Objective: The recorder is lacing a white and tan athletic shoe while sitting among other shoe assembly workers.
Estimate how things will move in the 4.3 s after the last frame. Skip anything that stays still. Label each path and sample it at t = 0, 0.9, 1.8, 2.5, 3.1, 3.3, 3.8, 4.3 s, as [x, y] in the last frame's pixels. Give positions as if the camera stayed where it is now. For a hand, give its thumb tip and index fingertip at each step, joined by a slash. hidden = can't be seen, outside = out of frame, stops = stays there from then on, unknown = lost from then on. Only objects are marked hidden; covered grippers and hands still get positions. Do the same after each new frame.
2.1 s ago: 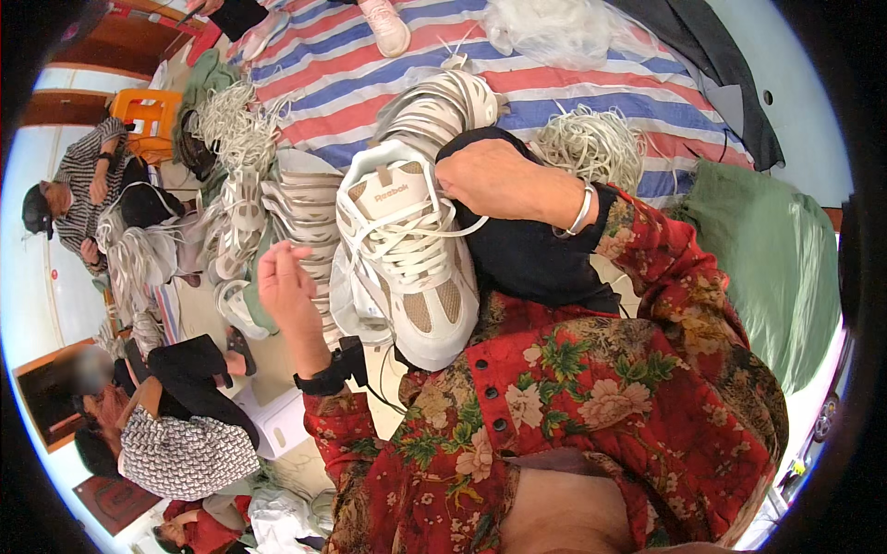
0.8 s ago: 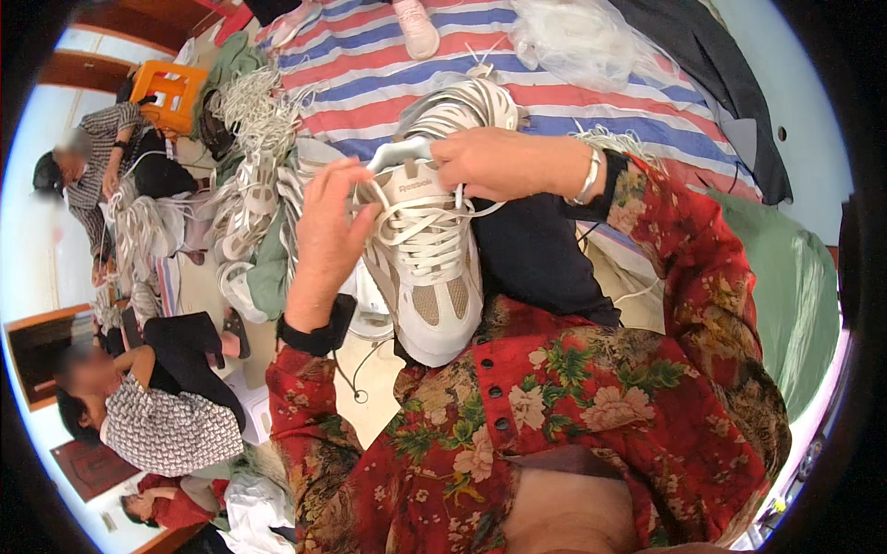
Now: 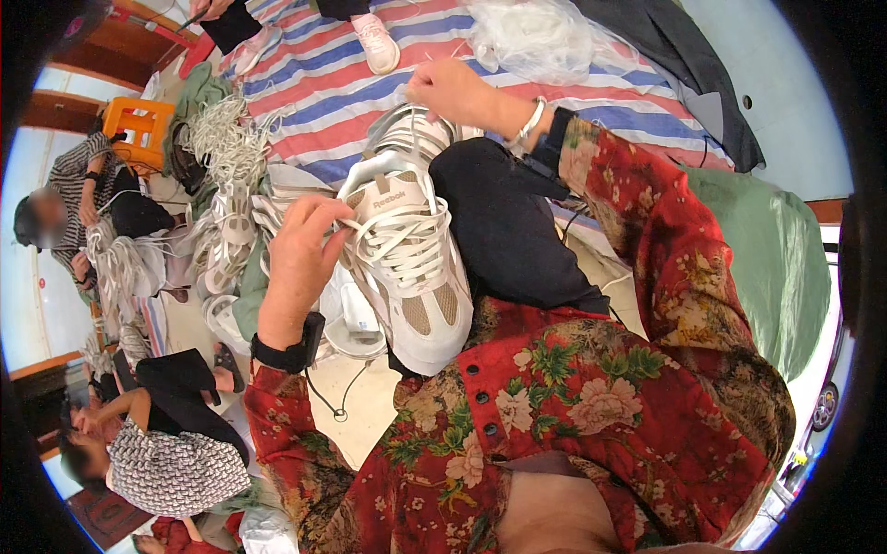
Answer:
stack of laced white and tan shoe uppers: [409, 260] [405, 271] [400, 267] [398, 268] [376, 298] [375, 294] [358, 303] [368, 278]
flat white shoelace: [405, 235] [403, 243] [398, 239] [391, 240] [355, 284] [355, 284] [350, 281] [345, 278]
left hand: [343, 235]/[345, 215] [348, 223]/[352, 236] [329, 241]/[340, 250] [349, 243]/[340, 245] [290, 242]/[315, 238] [291, 245]/[314, 235] [263, 318]/[284, 300] [270, 220]/[289, 215]
right hand: [403, 95]/[410, 101] [369, 219]/[366, 215] [442, 182]/[452, 176] [445, 210]/[439, 206] [432, 253]/[383, 232] [418, 232]/[388, 203] [404, 200]/[395, 197] [366, 151]/[361, 171]

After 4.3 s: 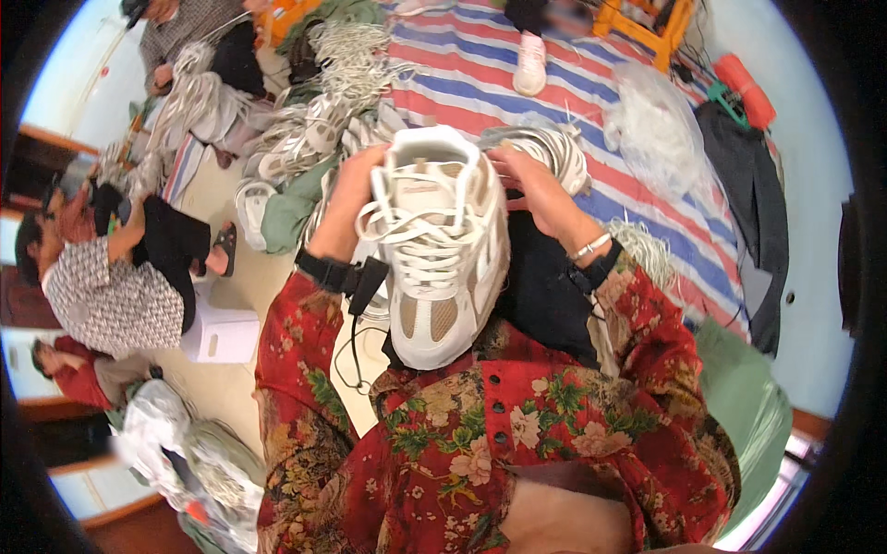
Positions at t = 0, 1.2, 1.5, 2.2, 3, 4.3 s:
stack of laced white and tan shoe uppers: [435, 247] [386, 256] [206, 465] [241, 230] [383, 251] [377, 246]
stack of unlaced white and tan shoe uppers: hidden hidden hidden [447, 190] [447, 190] [488, 167]
flat white shoelace: [423, 233] [420, 257] [371, 455] hidden hidden hidden
left hand: [387, 143]/[404, 152] [350, 126]/[419, 160] [318, 299]/[398, 279] [320, 251]/[302, 227] [395, 323]/[391, 295] [514, 165]/[508, 180]
right hand: [506, 146]/[483, 159] [475, 157]/[435, 103] [468, 364]/[351, 268] [532, 219]/[529, 193] [541, 237]/[534, 214] [650, 309]/[651, 291]

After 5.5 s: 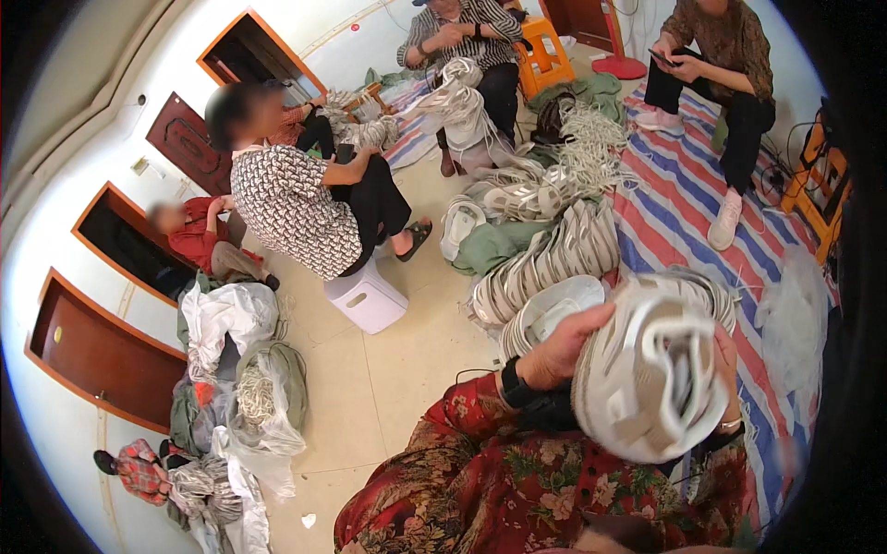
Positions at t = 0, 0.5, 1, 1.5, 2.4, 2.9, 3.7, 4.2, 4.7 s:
stack of unlaced white and tan shoe uppers: [649, 370] [618, 416] [597, 351] [635, 308] [623, 350] [636, 340] [646, 338] [640, 345] [649, 350]
left hand: [608, 303]/[638, 304] [629, 343]/[672, 347] [558, 342]/[596, 329] [628, 221]/[655, 234] [644, 280]/[650, 277] [605, 370]/[601, 318] [585, 366]/[597, 334] [601, 307]/[604, 287] [654, 307]/[648, 283]
right hand: [701, 343]/[694, 327] [750, 346]/[718, 344] [697, 370]/[684, 367] [714, 354]/[707, 335] [682, 303]/[681, 297] [683, 312]/[686, 318] [687, 295]/[692, 307] [678, 300]/[685, 311] [689, 315]/[686, 312]

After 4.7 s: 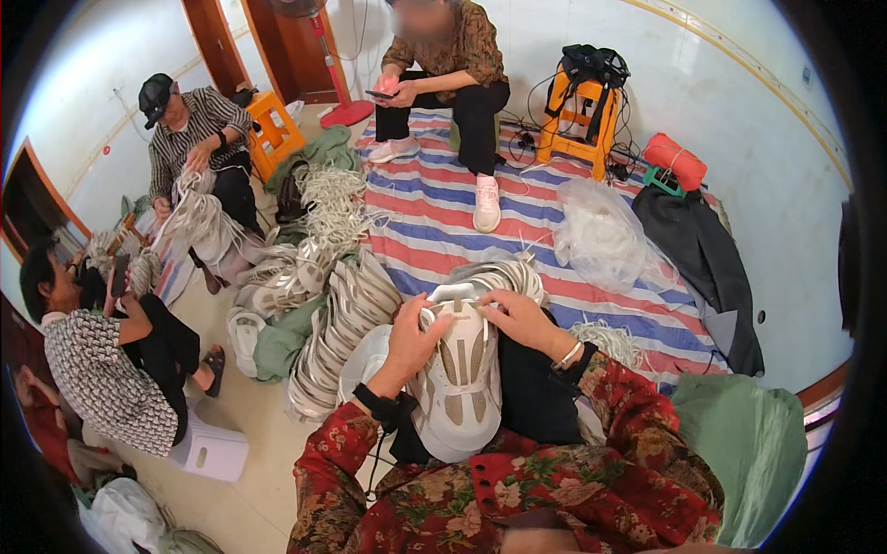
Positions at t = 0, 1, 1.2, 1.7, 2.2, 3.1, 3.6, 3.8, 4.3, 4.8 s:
stack of unlaced white and tan shoe uppers: [457, 371] [463, 378] [467, 375] [467, 361] [461, 343] [476, 352] [467, 359] [468, 357] [473, 349] [474, 344]
left hand: [448, 322]/[432, 305] [461, 329]/[445, 303] [463, 329]/[446, 301] [467, 398]/[488, 380] [472, 405]/[493, 388] [465, 337]/[445, 292] [463, 333]/[446, 289] [459, 338]/[449, 292] [468, 343]/[449, 295] [474, 341]/[452, 295]
right hand: [485, 308]/[482, 306] [492, 324]/[492, 302] [498, 330]/[500, 313] [499, 340]/[500, 320] [502, 345]/[501, 322] [487, 337]/[488, 315] [542, 328]/[537, 300] [629, 329]/[627, 331] [577, 370]/[579, 374] [563, 370]/[564, 376]

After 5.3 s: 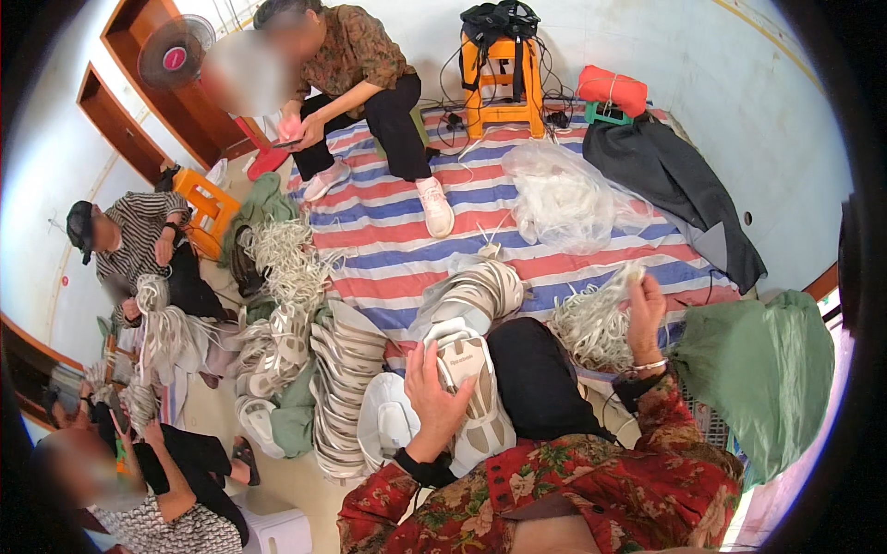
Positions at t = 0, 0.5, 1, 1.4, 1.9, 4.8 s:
flat white shoelace: [621, 284] [620, 317] [511, 395] [514, 416] [513, 384] hidden
left hand: [469, 379]/[431, 344] [473, 379]/[436, 344] [523, 401]/[512, 364] [500, 424]/[503, 419] [327, 436]/[338, 435] unknown
right hand: [632, 277]/[626, 273] [623, 316]/[628, 320] [517, 396]/[506, 390] [521, 433]/[515, 429] [714, 240]/[709, 262] unknown

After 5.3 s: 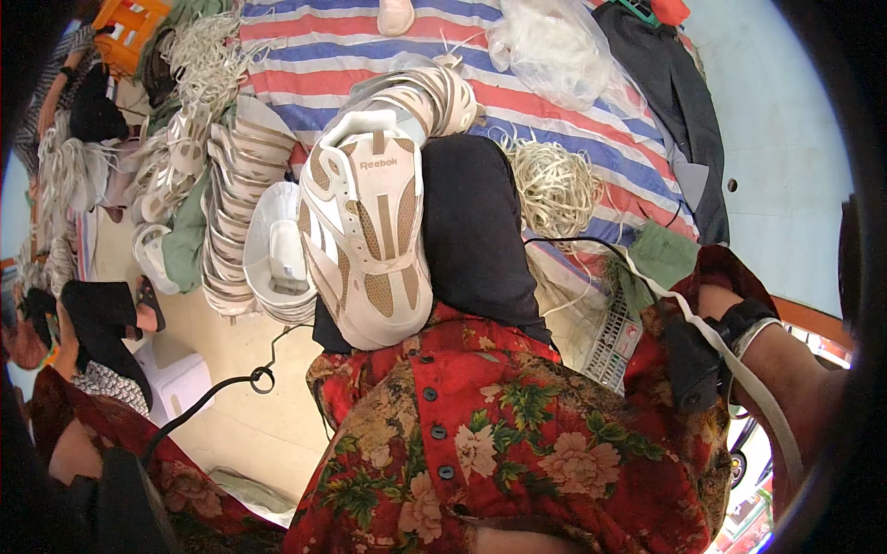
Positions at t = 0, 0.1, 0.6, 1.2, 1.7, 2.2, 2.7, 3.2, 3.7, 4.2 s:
flat white shoelace: hidden hidden [536, 198] [392, 146] [390, 167] [509, 212] [506, 212] [381, 159] [508, 237] [498, 243]

